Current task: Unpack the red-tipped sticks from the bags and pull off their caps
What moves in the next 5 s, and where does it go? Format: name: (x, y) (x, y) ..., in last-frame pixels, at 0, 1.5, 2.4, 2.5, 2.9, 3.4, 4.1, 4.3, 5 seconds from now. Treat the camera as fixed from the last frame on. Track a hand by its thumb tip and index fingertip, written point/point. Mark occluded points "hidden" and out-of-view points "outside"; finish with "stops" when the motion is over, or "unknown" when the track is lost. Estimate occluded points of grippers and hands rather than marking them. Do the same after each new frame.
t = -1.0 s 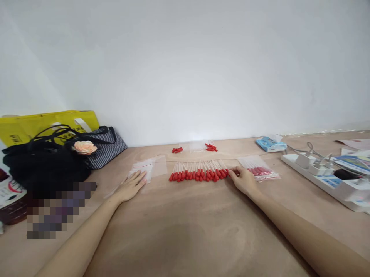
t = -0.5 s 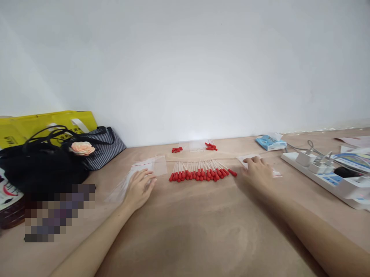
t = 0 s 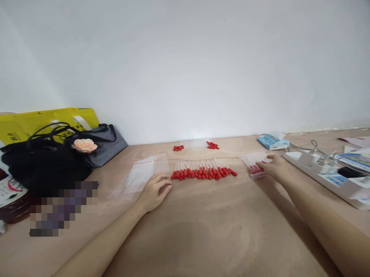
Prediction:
clear zip bag: (256, 165) (190, 215) (188, 215) (187, 215) (187, 217) (187, 214) (192, 210) stops
left hand: (170, 186)/(172, 186) (198, 197)/(206, 193) (197, 196)/(202, 202) (197, 195)/(202, 203) (199, 199)/(200, 203) (194, 196)/(200, 199) (189, 225)/(193, 199) (189, 224)/(194, 200) (190, 220)/(194, 202)
right hand: (256, 161)/(266, 158) (205, 204)/(205, 190) (210, 208)/(206, 204) (211, 208)/(205, 209) (207, 204)/(208, 210) (211, 204)/(211, 208) (209, 207)/(199, 204) (204, 208)/(195, 201) (200, 212)/(199, 208)

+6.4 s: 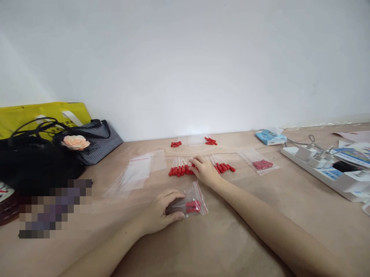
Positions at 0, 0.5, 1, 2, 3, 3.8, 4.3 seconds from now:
small bunch of red-tipped sticks: (193, 164) (201, 165) hidden hidden hidden hidden hidden
small bunch of red-tipped sticks: (187, 208) (188, 208) (189, 209) (214, 163) (205, 166) hidden hidden
red-tipped stick: hidden hidden hidden (188, 203) (189, 204) (196, 199) (220, 155)
left hand: (184, 214)/(187, 199) (184, 214)/(187, 199) (184, 212)/(188, 200) (183, 211)/(187, 198) (183, 211)/(187, 198) (184, 212)/(188, 197) (184, 206)/(186, 193)
right hand: (192, 167)/(189, 163) (200, 172)/(198, 169) (197, 217)/(192, 207) (228, 162)/(225, 158) (203, 171)/(202, 170) (202, 200)/(203, 199) (227, 155)/(230, 156)

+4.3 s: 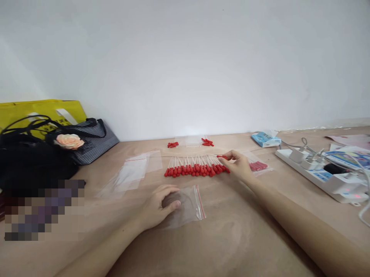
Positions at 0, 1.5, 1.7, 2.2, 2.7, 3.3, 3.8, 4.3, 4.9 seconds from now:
clear zip bag: (184, 207) (117, 187) (111, 190) stops
clear zip bag: (257, 164) (256, 156) (218, 181) (192, 209) (193, 205) (201, 204) (204, 211) (201, 210) (201, 209)
left hand: (178, 208)/(181, 194) (150, 176)/(145, 172) (185, 194)/(183, 187) (196, 192)/(192, 186) (180, 200)/(175, 186) (190, 199)/(181, 184) (192, 202)/(182, 183) (190, 197)/(183, 184) (191, 196)/(186, 202)
right hand: (222, 156)/(225, 158) (251, 158)/(250, 158) (217, 179)/(216, 176) (198, 207)/(205, 202) (195, 203)/(196, 196) (187, 188)/(180, 182) (187, 195)/(188, 197) (190, 191)/(189, 195) (190, 186)/(189, 190)

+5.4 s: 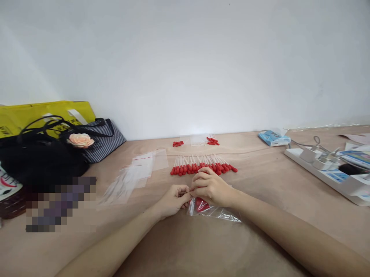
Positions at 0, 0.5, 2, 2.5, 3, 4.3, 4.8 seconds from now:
clear zip bag: (213, 208) (212, 209) (202, 194) (203, 195) (204, 194) (198, 190) (198, 190)
small bunch of red-tipped sticks: hidden hidden hidden hidden (198, 192) (150, 201) (169, 168)
left hand: (198, 194)/(191, 201) (193, 192)/(191, 199) (196, 203)/(203, 191) (191, 200)/(201, 194) (192, 197)/(201, 193) (153, 203)/(152, 198) (176, 167)/(168, 164)
right hand: (193, 195)/(190, 198) (194, 190)/(192, 193) (207, 199)/(202, 190) (209, 210)/(199, 186) (208, 217)/(198, 185) (214, 208)/(206, 183) (214, 208)/(205, 183)

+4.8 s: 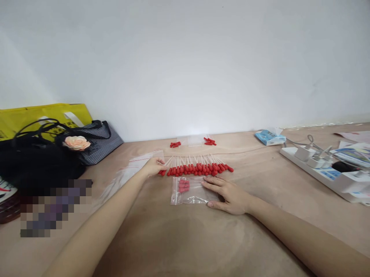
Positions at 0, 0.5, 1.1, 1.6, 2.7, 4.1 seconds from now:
small bunch of red-tipped sticks: (189, 189) (189, 189) (189, 189) (187, 190) (161, 187) (172, 169)
left hand: (173, 168)/(165, 165) (167, 167)/(164, 169) (181, 194)/(186, 186) (183, 193)/(182, 194) (158, 191)/(157, 187) (175, 174)/(177, 173)

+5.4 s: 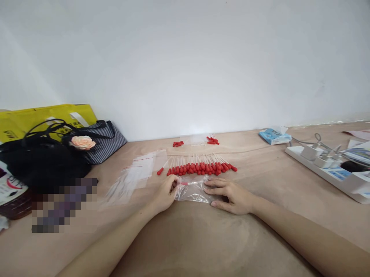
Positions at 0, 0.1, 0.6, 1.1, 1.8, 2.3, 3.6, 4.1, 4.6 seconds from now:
clear zip bag: (195, 190) (195, 190) (194, 191) (194, 191) (195, 198) (140, 175) (131, 180) stops
red-tipped stick: (186, 183) (181, 183) (175, 158) (175, 165) hidden hidden hidden hidden hidden
red-tipped stick: (164, 167) (164, 167) (164, 167) (164, 167) (164, 167) (164, 167) (178, 170) (198, 185) (198, 184)
left hand: (181, 185)/(179, 187) (175, 183)/(172, 184) (171, 167)/(170, 166) (184, 170)/(178, 171) (186, 196)/(180, 184) (136, 171)/(129, 174) (170, 176)/(170, 172) (192, 186)/(194, 185) (195, 187)/(198, 182)
right hand: (214, 208)/(203, 192) (214, 208)/(203, 192) (214, 208)/(204, 192) (214, 207)/(204, 191) (215, 210)/(205, 198) (216, 212)/(205, 198) (212, 197)/(205, 180) (203, 189)/(198, 184) (203, 185)/(201, 186)

